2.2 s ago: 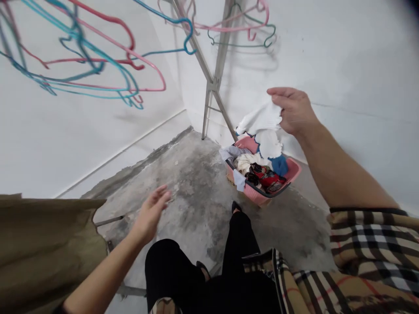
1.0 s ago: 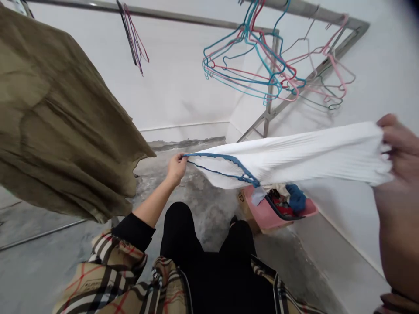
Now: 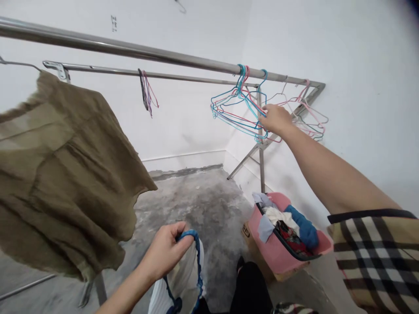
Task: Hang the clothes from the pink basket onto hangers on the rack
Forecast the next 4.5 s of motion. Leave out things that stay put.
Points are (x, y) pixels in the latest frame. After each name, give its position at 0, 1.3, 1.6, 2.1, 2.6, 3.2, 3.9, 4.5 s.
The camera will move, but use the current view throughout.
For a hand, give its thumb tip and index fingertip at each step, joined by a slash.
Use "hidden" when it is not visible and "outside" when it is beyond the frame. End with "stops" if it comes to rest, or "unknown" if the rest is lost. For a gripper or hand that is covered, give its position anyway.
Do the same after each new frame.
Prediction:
white top with blue trim: (178, 281) (179, 258) (183, 261) (185, 245) (200, 252) (209, 243) (220, 248) (229, 241)
teal-blue hanger: (239, 106) (236, 236) (222, 233) (245, 233) (221, 229) (224, 213) (200, 228) (214, 229)
left hand: (192, 234)/(179, 243) (182, 212)/(179, 212) (192, 219)/(190, 218) (180, 203)/(179, 203) (202, 221)/(203, 213) (211, 214)/(213, 203) (191, 228)/(196, 218) (200, 232)/(208, 224)
right hand: (258, 118)/(261, 111) (285, 251)/(274, 246) (264, 246)/(254, 245) (294, 251)/(282, 242) (263, 240)/(255, 241) (226, 257)/(231, 252) (257, 228)/(255, 227) (269, 233)/(262, 222)

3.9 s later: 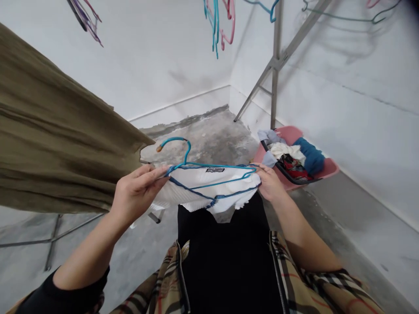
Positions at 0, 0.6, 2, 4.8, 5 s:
white top with blue trim: (206, 189) (213, 183) (222, 178) outside outside
teal-blue hanger: (187, 174) (199, 174) (211, 160) hidden hidden
cream lace top: (287, 153) (287, 153) (287, 153) (292, 131) (300, 126)
left hand: (168, 179)/(172, 168) (180, 180)/(186, 172) (217, 181)/(216, 168) unknown
right hand: (249, 167)/(250, 165) (258, 172)/(252, 162) (245, 172)/(240, 167) (299, 128)/(298, 132) (320, 116)/(319, 118)

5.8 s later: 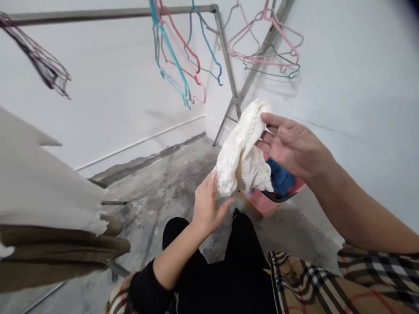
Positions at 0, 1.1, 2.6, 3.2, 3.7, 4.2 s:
cream lace top: (242, 153) (206, 262) (151, 281) (148, 279) (149, 275) (156, 267)
light turquoise hanger: (172, 57) (172, 57) (172, 57) (172, 59) (179, 60) (149, 34)
left hand: (228, 199)/(214, 173) (185, 212)/(190, 201) (160, 236)/(161, 237) (155, 234)/(156, 236) (154, 234)/(155, 236) (158, 228)/(158, 228)
right hand: (277, 129)/(262, 119) (176, 224)/(161, 223) (188, 83)/(192, 78) (207, 65)/(206, 60) (214, 74)/(215, 65) (159, 48)/(164, 64)

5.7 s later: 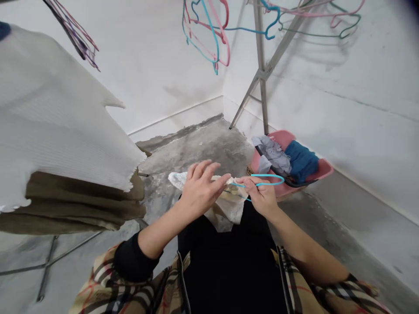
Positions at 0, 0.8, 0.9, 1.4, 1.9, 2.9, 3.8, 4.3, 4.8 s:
cream lace top: (219, 199) (217, 203) (217, 205) (221, 190) (218, 187) (215, 188) (231, 187) (228, 189) (201, 186)
light turquoise hanger: (239, 185) (253, 199) (251, 200) (208, 170) (189, 167) (200, 172) (224, 156) (217, 162) (190, 163)
left hand: (222, 185)/(229, 177) (212, 187)/(225, 184) (208, 185)/(221, 182) (181, 169)/(184, 163) (166, 169)/(167, 168) (179, 176)/(180, 175) (173, 166)/(170, 157) (173, 163)/(179, 158) (233, 187)/(230, 171)
right hand: (244, 179)/(234, 183) (239, 195)/(234, 186) (236, 193)/(234, 188) (260, 183)/(259, 177) (264, 181)/(261, 174) (259, 178)/(255, 162) (277, 159)/(266, 156) (265, 166)/(257, 162) (238, 171)/(235, 157)

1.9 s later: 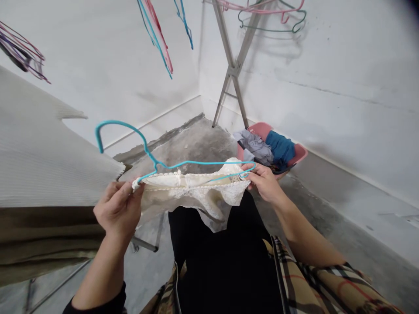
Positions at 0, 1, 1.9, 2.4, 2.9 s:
cream lace top: (200, 192) (197, 193) (211, 190) (209, 192) (182, 194)
light turquoise hanger: (167, 177) (179, 180) (201, 159) (195, 166) (170, 171)
left hand: (141, 184)/(142, 182) (157, 188)/(158, 186) (151, 178)/(147, 169) (149, 175)/(155, 169) (212, 189)/(209, 174)
right hand: (244, 176)/(242, 170) (238, 175)/(233, 160) (248, 155)/(240, 154) (240, 164)/(232, 161) (216, 172)/(212, 159)

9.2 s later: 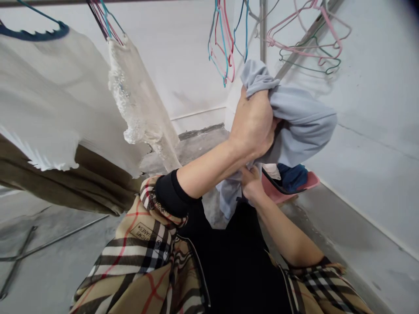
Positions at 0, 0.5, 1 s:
pale blue-grey shirt: (282, 126) (261, 177) (261, 188)
left hand: (261, 81)/(283, 75) (233, 122)/(234, 120) (233, 176)/(230, 174)
right hand: (238, 160)/(235, 159) (285, 154)/(276, 152) (282, 157)/(282, 159)

